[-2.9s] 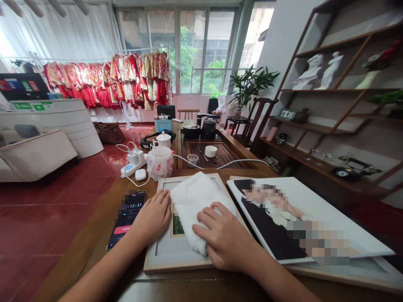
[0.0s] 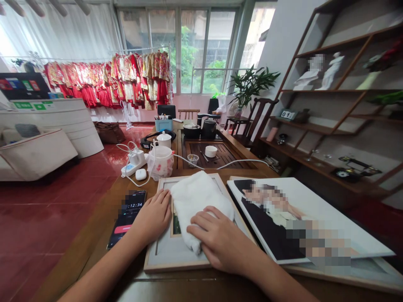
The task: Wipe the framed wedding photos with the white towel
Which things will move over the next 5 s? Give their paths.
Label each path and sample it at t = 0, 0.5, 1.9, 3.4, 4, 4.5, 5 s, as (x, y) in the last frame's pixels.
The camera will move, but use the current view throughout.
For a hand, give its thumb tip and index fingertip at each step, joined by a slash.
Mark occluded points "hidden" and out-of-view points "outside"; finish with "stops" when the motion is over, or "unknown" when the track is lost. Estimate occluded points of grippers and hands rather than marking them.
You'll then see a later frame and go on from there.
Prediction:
right hand: (202, 242)/(191, 238) (205, 244)/(192, 238) (205, 243)/(195, 238) (202, 239)/(189, 225) stops

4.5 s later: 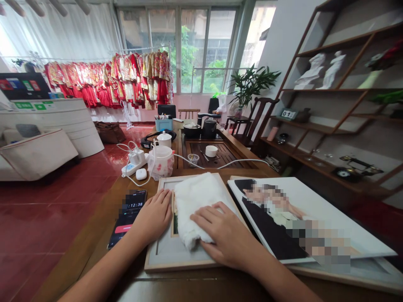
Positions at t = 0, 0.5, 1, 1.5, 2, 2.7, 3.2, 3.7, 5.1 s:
white towel: (200, 206) (201, 206) (202, 206) (203, 208) (202, 206) (210, 213) (235, 225) (339, 245) (328, 201)
left hand: (170, 206)/(173, 194) (170, 206)/(173, 193) (171, 206)/(173, 194) (171, 206)/(173, 193) (171, 206)/(173, 193) (175, 213)/(183, 209) (209, 215)/(216, 206) (332, 232)/(303, 212) (267, 201)/(246, 208)
right hand: (199, 241)/(190, 222) (198, 243)/(190, 223) (198, 244)/(193, 224) (199, 246)/(197, 230) (205, 246)/(194, 217) (227, 230)/(216, 218) (268, 263)/(246, 240) outside/(379, 192) (349, 199)/(344, 200)

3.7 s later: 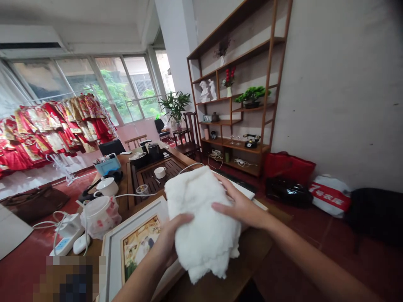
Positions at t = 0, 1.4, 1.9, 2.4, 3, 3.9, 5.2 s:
white towel: (201, 220) (219, 181) (216, 182) (214, 181) (207, 178) (159, 202) (161, 209)
white close-up wedding couple photo: (242, 191) (210, 205) (209, 206) (208, 208) (198, 205) (141, 238) (142, 253)
left hand: (193, 216)/(195, 204) (184, 205)/(178, 217) (184, 206)/(179, 218) (184, 206)/(179, 220) (171, 197)/(171, 206) (106, 232)/(110, 236) (104, 247)/(108, 246)
right hand: (214, 207)/(210, 176) (224, 176)/(226, 176) (222, 180)/(225, 182) (222, 182)/(225, 181) (215, 175)/(217, 177) (162, 196)/(169, 199) (162, 206)/(172, 207)

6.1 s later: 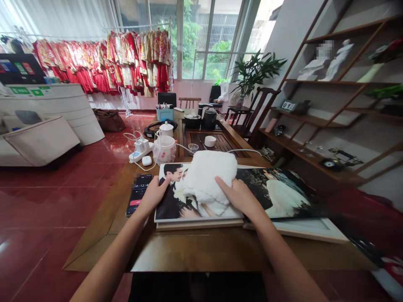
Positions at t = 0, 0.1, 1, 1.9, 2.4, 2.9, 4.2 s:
white towel: (210, 178) (211, 178) (201, 182) (191, 182) (192, 182) (199, 187) (197, 191)
white close-up wedding couple photo: (198, 194) (198, 194) (191, 197) (190, 198) (195, 197) (197, 198) (194, 195)
left hand: (172, 177)/(168, 181) (171, 176)/(167, 181) (167, 179)/(164, 181) (172, 181)/(167, 187) (170, 179)/(161, 190) (168, 181)/(160, 192) (175, 182)/(177, 173)
right hand: (217, 179)/(221, 182) (216, 180)/(221, 183) (211, 181)/(219, 186) (201, 184)/(205, 182) (205, 182)/(205, 181) (214, 177)/(213, 173) (197, 208)/(187, 178)

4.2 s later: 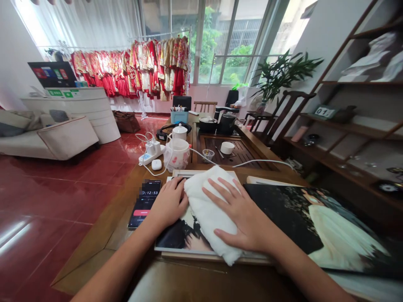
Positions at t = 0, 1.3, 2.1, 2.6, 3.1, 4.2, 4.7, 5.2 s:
white towel: (215, 210) (222, 203) (227, 203) (225, 202) (236, 194) (222, 205) (233, 197) (230, 196)
right hand: (215, 233)/(203, 191) (219, 232)/(207, 197) (217, 225)/(210, 194) (219, 231)/(209, 197) (219, 209)/(220, 186) (218, 236)/(207, 201) (219, 220)/(215, 192) (222, 219)/(216, 190)

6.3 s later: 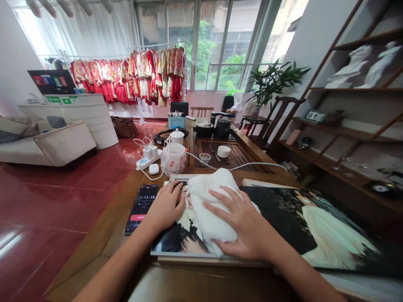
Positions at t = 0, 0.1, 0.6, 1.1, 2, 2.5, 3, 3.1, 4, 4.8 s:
white towel: (217, 206) (214, 210) (224, 200) (224, 200) (227, 199) (217, 205) (219, 205) (214, 210) stops
right hand: (218, 239)/(204, 205) (218, 245)/(201, 209) (218, 225)/(211, 197) (219, 222)/(211, 195) (217, 220)/(212, 195) (214, 234)/(205, 203) (214, 234)/(205, 203) (214, 244)/(201, 208) stops

